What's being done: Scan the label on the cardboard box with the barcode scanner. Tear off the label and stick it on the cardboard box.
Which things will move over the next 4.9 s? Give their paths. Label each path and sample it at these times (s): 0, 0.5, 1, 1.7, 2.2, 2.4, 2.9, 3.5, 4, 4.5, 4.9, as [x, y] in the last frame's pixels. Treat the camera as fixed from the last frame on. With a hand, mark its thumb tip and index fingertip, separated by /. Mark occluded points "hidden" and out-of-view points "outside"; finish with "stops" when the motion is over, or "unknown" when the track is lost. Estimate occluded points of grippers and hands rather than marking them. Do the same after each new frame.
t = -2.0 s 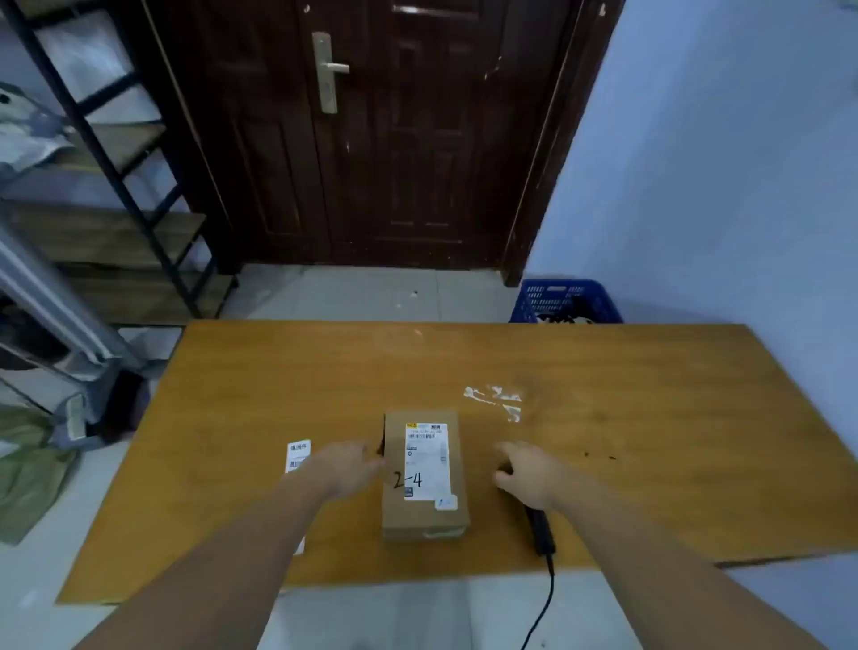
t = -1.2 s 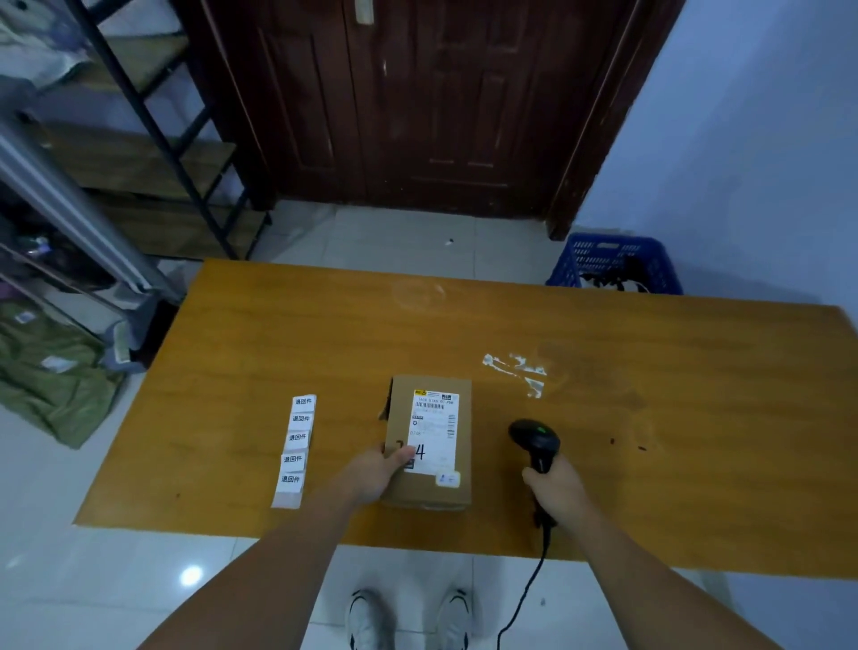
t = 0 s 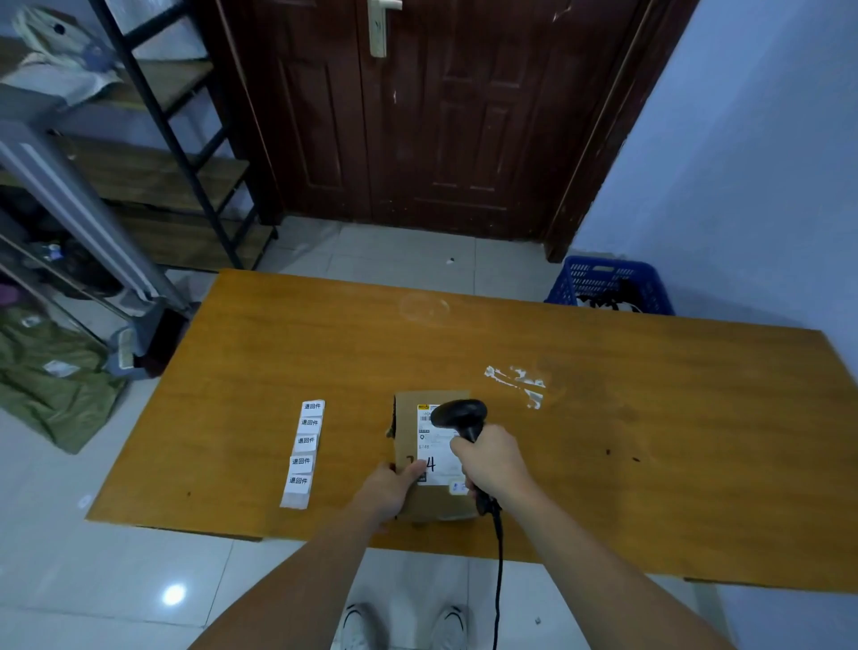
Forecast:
black barcode scanner: [471, 440] [476, 442] [473, 442] [494, 442] [552, 495] [553, 493] [556, 495] [560, 484] stops
left hand: [422, 457]/[400, 470] [422, 456]/[399, 470] [421, 456]/[398, 471] [421, 457]/[399, 470] [421, 456]/[398, 466] [420, 456]/[396, 467] [420, 458]/[400, 472] [350, 466]/[338, 430] [267, 486]/[261, 459] [288, 493]/[290, 459] [295, 492]/[293, 459]
right hand: [458, 446]/[464, 457] [464, 446]/[466, 462] [461, 450]/[461, 462] [481, 447]/[486, 462] [540, 498]/[549, 506] [540, 495]/[550, 501] [539, 470]/[566, 488] [411, 423]/[414, 378] [301, 479]/[319, 447] [301, 481]/[310, 473] [302, 483]/[307, 466]

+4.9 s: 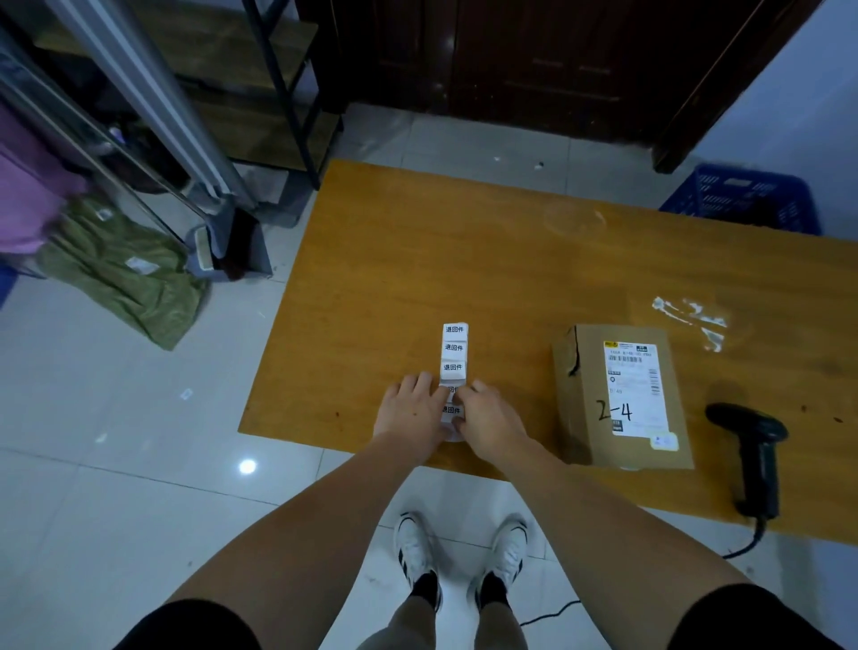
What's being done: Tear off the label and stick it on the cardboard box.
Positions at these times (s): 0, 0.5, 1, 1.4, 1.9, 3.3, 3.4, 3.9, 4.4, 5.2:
small white sticker label: [453, 411] [472, 401] [569, 383] [651, 350] [654, 337] [646, 334] [648, 335] [649, 337] [646, 336] [651, 343]
left hand: [451, 423]/[444, 387] [451, 424]/[443, 385] [571, 399]/[562, 383] [638, 350]/[632, 368] [644, 328]/[626, 342] [634, 318]/[617, 325] [627, 314]/[615, 322] [636, 337]/[627, 342] [645, 330]/[619, 346] [630, 370]/[536, 373]
right hand: [457, 415]/[457, 395] [467, 405]/[470, 406] [579, 377]/[577, 373] [660, 351]/[662, 352] [666, 337]/[666, 342] [654, 323]/[662, 332] [660, 322]/[662, 333] [658, 339]/[654, 333] [664, 327]/[658, 332] [658, 374]/[660, 367]

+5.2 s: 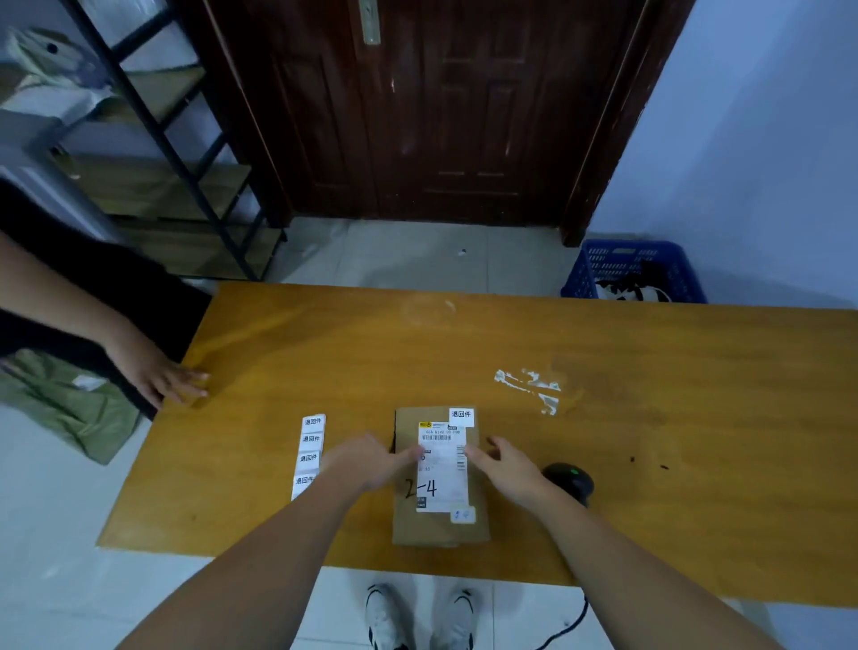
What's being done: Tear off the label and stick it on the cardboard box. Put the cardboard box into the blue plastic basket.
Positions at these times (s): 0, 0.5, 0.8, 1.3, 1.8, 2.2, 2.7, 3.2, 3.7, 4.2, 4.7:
small cardboard box: [441, 476] [439, 472] [435, 429] [329, 282] outside outside hidden hidden hidden hidden outside
small white sticker label: [461, 417] [460, 413] [453, 364] [340, 171] outside outside hidden hidden hidden hidden hidden
left hand: [427, 445]/[373, 456] [436, 456]/[423, 468] [427, 415]/[415, 441] [299, 264]/[324, 288] outside outside unknown
right hand: [460, 445]/[487, 436] [447, 469]/[455, 471] [446, 425]/[465, 424] [350, 256]/[354, 282] outside/[16, 283] outside unknown

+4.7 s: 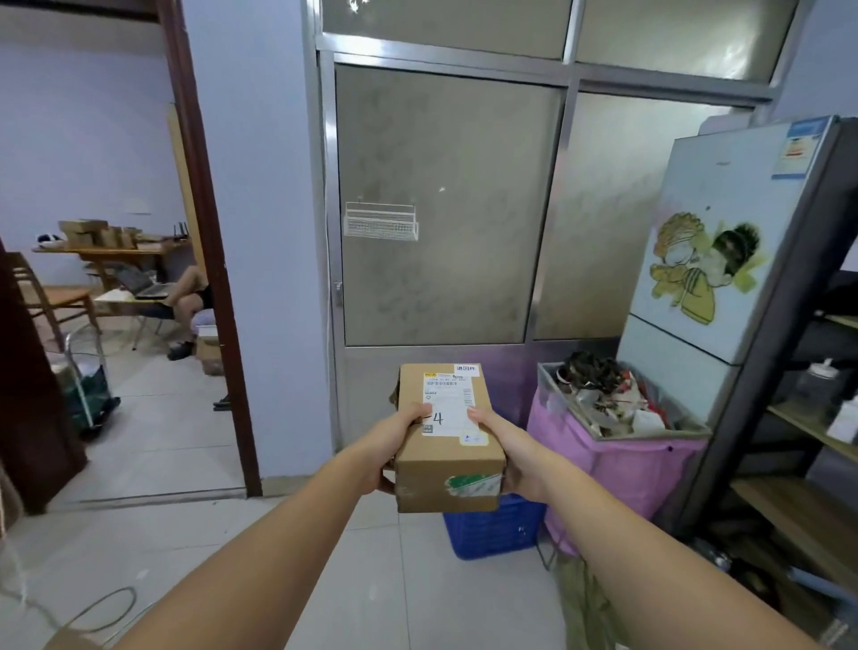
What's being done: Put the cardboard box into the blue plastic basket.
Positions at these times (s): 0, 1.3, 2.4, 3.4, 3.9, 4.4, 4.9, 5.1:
small cardboard box: [448, 436] [418, 311] [468, 302] [487, 413] [479, 454] [478, 444] [478, 379] [478, 379]
small white sticker label: [466, 369] [428, 284] [483, 291] [503, 411] [493, 452] [489, 442] [487, 379] [487, 379]
left hand: [432, 406]/[430, 433] [415, 303]/[416, 319] [471, 304]/[470, 313] [485, 411]/[485, 416] [476, 451]/[474, 454] [476, 444]/[476, 445] [505, 348]/[511, 350] [529, 300]/[540, 298]
right hand: [464, 413]/[458, 438] [430, 310]/[428, 324] [478, 312]/[479, 322] [485, 419]/[490, 428] [475, 461]/[477, 469] [478, 451]/[485, 464] [512, 347]/[524, 347] [534, 300]/[549, 299]

